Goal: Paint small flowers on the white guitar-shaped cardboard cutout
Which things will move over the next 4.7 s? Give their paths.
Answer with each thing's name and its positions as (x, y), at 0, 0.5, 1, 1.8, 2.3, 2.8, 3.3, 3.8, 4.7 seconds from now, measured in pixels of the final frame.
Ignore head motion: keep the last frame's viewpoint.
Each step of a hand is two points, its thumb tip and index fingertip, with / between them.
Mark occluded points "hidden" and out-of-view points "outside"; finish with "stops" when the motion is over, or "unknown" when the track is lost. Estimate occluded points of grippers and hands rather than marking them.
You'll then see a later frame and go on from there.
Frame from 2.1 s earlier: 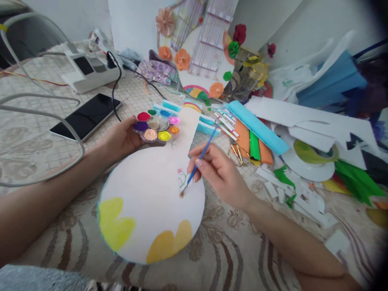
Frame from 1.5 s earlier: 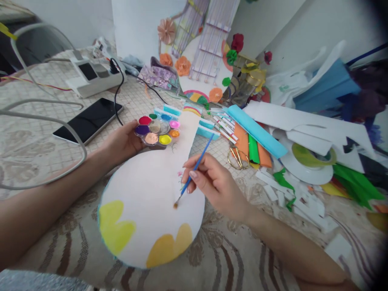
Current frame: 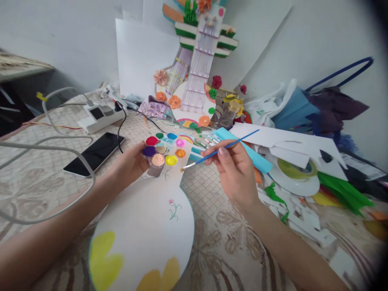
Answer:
blue paintbrush: (221, 149) (201, 145) (197, 147) (194, 178) (184, 205) (191, 197) (189, 199) (184, 207) (187, 204)
paint palette with colored pots: (164, 150) (167, 152) (164, 153) (155, 147) stops
left hand: (146, 144)/(154, 142) (149, 147)/(159, 146) (148, 147)/(157, 147) (138, 145)/(150, 142) (137, 144)/(147, 142) (137, 145)/(145, 142) (136, 144)/(146, 142) (137, 144)/(145, 142) (137, 144)/(148, 142)
right hand: (219, 148)/(217, 149) (191, 148)/(190, 148) (186, 151)/(182, 150) (196, 171)/(194, 170) (184, 199)/(182, 200) (190, 193)/(188, 193) (188, 197)/(185, 195) (182, 205)/(180, 205) (185, 207)/(182, 203)

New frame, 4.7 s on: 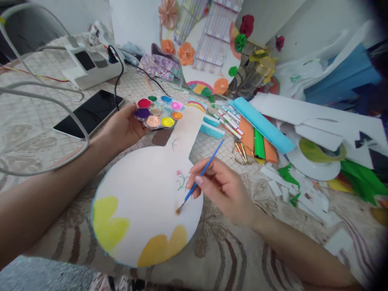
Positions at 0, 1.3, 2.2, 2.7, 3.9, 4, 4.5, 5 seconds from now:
blue paintbrush: (201, 176) (194, 196) (204, 180) (195, 186) (206, 148) (209, 150) (189, 169) (206, 159)
right hand: (198, 179)/(194, 175) (190, 204)/(185, 202) (198, 183)/(195, 182) (193, 185)/(190, 184) (200, 154)/(198, 150) (202, 153)/(198, 150) (190, 166)/(183, 161) (198, 168)/(192, 161)

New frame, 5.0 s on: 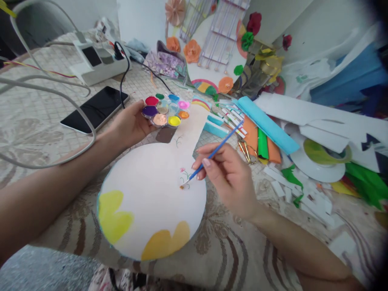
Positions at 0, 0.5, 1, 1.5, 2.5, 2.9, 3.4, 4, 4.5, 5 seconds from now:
blue paintbrush: (212, 155) (206, 164) (196, 178) (204, 172) (222, 190) (229, 192) (240, 201) (227, 204) (220, 189) (228, 179)
right hand: (203, 165)/(198, 157) (200, 170)/(194, 162) (195, 179)/(187, 175) (200, 178)/(194, 174) (216, 195)/(214, 194) (223, 195)/(224, 194) (228, 206)/(229, 204) (217, 210)/(216, 208) (211, 197)/(209, 193) (219, 183)/(218, 182)

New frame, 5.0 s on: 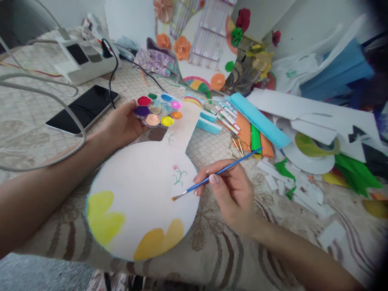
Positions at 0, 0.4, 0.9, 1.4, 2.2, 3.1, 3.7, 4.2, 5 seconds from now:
blue paintbrush: (217, 174) (207, 171) (208, 144) (196, 139) (191, 148) (185, 147) (190, 146) (199, 133) (196, 138)
right hand: (209, 178)/(207, 177) (202, 171)/(200, 170) (199, 150)/(198, 150) (191, 144)/(191, 144) (189, 147)/(187, 148) (181, 139)/(189, 145) (184, 138)/(191, 144) (192, 133)/(199, 138) (191, 133)/(196, 138)

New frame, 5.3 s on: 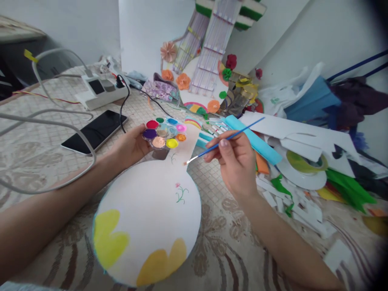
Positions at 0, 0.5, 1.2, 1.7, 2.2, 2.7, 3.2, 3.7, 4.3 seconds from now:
blue paintbrush: (224, 141) (207, 131) (198, 127) (215, 169) (206, 197) (208, 195) (219, 185) (221, 183) (202, 190)
right hand: (221, 139)/(221, 141) (201, 129)/(200, 132) (188, 129)/(186, 132) (216, 162)/(214, 164) (206, 191)/(199, 188) (208, 190)/(203, 189) (215, 187)/(211, 184) (216, 182)/(212, 182) (201, 187)/(198, 187)

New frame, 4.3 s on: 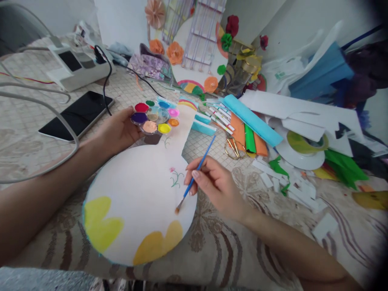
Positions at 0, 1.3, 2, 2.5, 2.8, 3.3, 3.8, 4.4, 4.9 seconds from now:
blue paintbrush: (196, 174) (220, 154) (201, 180) (220, 167) (210, 182) (206, 185) (215, 175) (207, 186) (221, 161)
right hand: (195, 171)/(192, 171) (210, 159)/(207, 158) (200, 177)/(196, 178) (212, 170)/(210, 171) (206, 181)/(202, 182) (201, 184)/(200, 184) (207, 179)/(205, 181) (204, 181)/(202, 183) (220, 156)/(217, 159)

